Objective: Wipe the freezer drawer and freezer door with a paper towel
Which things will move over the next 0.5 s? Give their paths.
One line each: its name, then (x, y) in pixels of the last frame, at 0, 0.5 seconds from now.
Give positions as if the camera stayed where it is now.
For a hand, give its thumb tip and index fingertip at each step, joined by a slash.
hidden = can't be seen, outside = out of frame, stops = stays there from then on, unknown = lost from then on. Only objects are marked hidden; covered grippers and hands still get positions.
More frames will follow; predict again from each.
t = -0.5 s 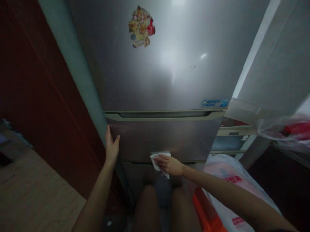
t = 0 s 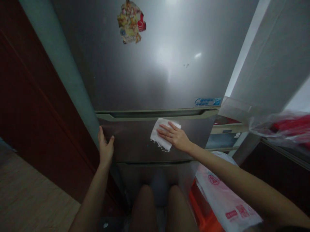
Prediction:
white paper towel: (165, 133) (165, 161)
right hand: (166, 138)/(158, 136) (166, 165)/(161, 163)

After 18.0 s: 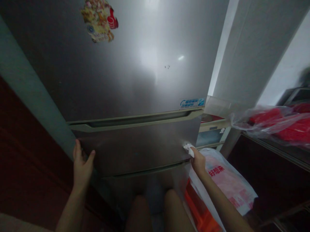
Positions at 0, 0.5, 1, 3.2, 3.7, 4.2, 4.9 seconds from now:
white paper towel: (189, 150) (178, 155) (136, 168) (180, 160) (183, 149) (147, 152) (142, 176)
left hand: (96, 149)/(76, 140) (96, 149)/(76, 140) (95, 149)/(77, 139) (96, 149)/(76, 140) (95, 149)/(76, 140) (95, 149)/(77, 139) (140, 180)/(142, 160)
right hand: (190, 152)/(188, 148) (178, 155)/(177, 153) (138, 170)/(135, 167) (186, 162)/(183, 158) (182, 152)/(181, 147) (150, 161)/(144, 151) (146, 175)/(141, 175)

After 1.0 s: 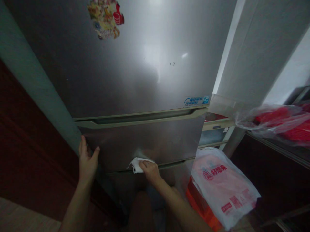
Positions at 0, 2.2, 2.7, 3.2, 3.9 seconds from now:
white paper towel: (139, 165) (183, 158) (186, 148) (150, 149) (145, 173)
left hand: (100, 146)/(82, 135) (100, 145)/(82, 136) (100, 145)/(82, 136) (100, 146)/(82, 136) (143, 176)/(145, 157)
right hand: (141, 167)/(137, 164) (189, 160)/(186, 156) (185, 150)/(183, 145) (153, 159)/(147, 148) (149, 172)/(144, 172)

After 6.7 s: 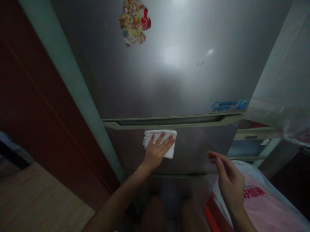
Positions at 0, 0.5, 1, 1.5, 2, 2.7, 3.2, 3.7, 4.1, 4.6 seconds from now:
white paper towel: (161, 142) (109, 133) (180, 145) (139, 145) (147, 147) (121, 151) (173, 163) (158, 166) (118, 166) (153, 173)
left hand: (160, 148)/(174, 140) (116, 140)/(110, 127) (178, 149)/(187, 139) (139, 151)/(146, 142) (153, 153)/(154, 144) (125, 158)/(128, 147) (170, 167)/(175, 159) (155, 172)/(163, 166) (122, 173)/(119, 162) (158, 181)/(155, 168)
right hand: (216, 160)/(210, 156) (227, 173)/(220, 168) (231, 164)/(225, 156) (233, 173)/(228, 166) (233, 177)/(228, 170) (237, 173)/(232, 166) (238, 179)/(232, 172) (241, 176)/(237, 167) (229, 167)/(230, 158) (223, 163)/(227, 154)

